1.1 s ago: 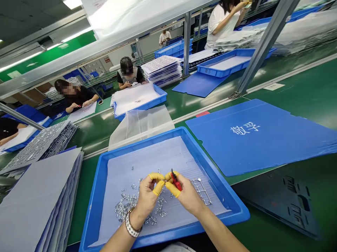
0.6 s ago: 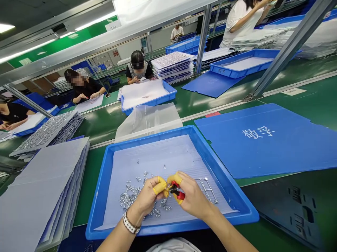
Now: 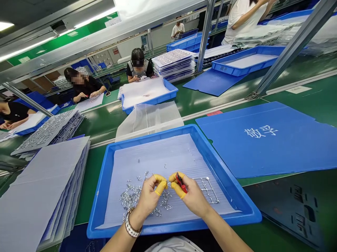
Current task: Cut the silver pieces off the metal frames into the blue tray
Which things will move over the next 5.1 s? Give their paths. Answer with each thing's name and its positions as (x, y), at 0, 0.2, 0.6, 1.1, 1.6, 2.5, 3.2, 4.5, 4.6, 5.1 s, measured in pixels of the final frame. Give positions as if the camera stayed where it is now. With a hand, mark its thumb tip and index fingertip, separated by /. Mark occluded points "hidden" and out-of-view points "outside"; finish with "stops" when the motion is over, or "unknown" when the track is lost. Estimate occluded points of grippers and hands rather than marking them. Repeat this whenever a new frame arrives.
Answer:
left hand: (166, 181)/(166, 185) (166, 181)/(167, 185) (168, 188)/(168, 192) (163, 183)/(163, 185) (163, 184)/(164, 187) (163, 181)/(163, 186) (163, 183)/(163, 186) (168, 178)/(168, 180) stops
right hand: (172, 182)/(170, 182) (172, 182)/(172, 184) (171, 187)/(172, 189) (181, 190)/(178, 188) (183, 191)/(180, 192) (179, 189)/(180, 192) (170, 184)/(172, 185) (171, 176)/(171, 178) (171, 176)/(171, 179) (168, 178)/(169, 179)

